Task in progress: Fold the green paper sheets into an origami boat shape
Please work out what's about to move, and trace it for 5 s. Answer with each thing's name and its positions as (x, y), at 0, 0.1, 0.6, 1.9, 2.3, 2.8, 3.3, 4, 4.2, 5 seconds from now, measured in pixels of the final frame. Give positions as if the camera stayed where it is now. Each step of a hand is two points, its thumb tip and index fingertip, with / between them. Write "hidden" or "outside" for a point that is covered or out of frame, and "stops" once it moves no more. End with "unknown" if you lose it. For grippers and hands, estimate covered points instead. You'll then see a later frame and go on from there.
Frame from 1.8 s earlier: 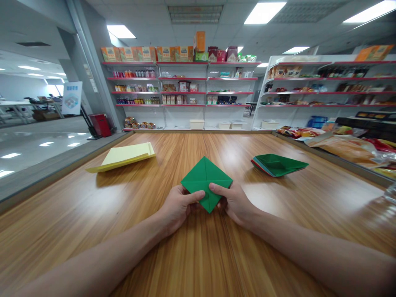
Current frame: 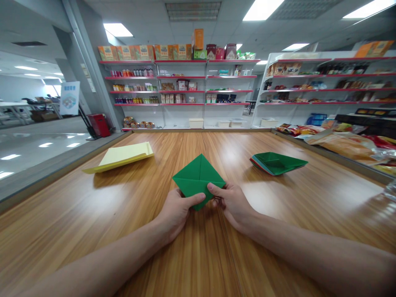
folded green origami paper: (199, 180) (200, 180) (199, 175) (191, 186) (192, 187) (193, 186) (193, 184) stops
left hand: (205, 193)/(203, 183) (206, 194)/(205, 187) (200, 188)/(201, 184) (190, 180)/(191, 174) (185, 178)/(188, 175) (187, 180)/(189, 174) (187, 180)/(191, 175) (188, 182)/(191, 165) (203, 212)/(207, 184) (200, 197)/(204, 194)
right hand: (209, 185)/(208, 186) (209, 184)/(209, 187) (210, 184)/(207, 183) (207, 200)/(191, 193) (205, 198)/(194, 193) (203, 203)/(193, 194) (203, 199)/(195, 192) (207, 195)/(200, 193) (205, 195)/(201, 193) (208, 190)/(208, 190)

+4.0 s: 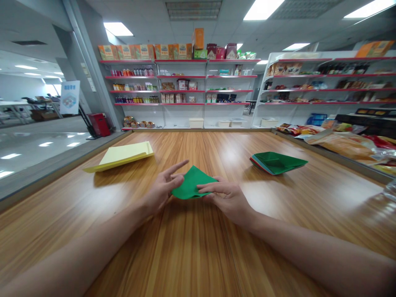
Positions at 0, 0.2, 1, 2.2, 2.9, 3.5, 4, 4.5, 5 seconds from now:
folded green origami paper: (194, 183) (196, 183) (195, 182) (195, 188) (193, 190) (193, 191) stops
left hand: (188, 181)/(191, 164) (203, 210)/(207, 182) (199, 196)/(204, 193) (197, 199)/(199, 195) (193, 181)/(194, 200) (194, 183)/(196, 197) (193, 184)/(197, 194) (194, 181)/(194, 196) (191, 179)/(191, 193)
right hand: (206, 193)/(199, 191) (205, 194)/(201, 191) (208, 189)/(208, 188) (208, 195)/(208, 197) (206, 188)/(206, 194) (207, 189)/(206, 197) (207, 189)/(209, 200) (207, 187)/(207, 198) (207, 185)/(206, 190)

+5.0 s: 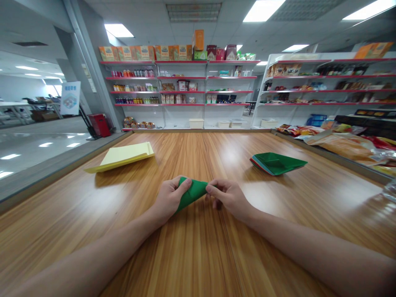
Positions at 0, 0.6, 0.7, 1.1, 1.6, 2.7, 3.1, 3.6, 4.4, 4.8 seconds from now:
right hand: (208, 186)/(207, 191) (210, 186)/(208, 194) (213, 181)/(208, 184) (204, 189)/(207, 197) (211, 180)/(207, 197) (218, 175)/(209, 198) (210, 181)/(216, 202) (215, 178)/(220, 203) (209, 183)/(216, 205) (209, 186)/(218, 208)

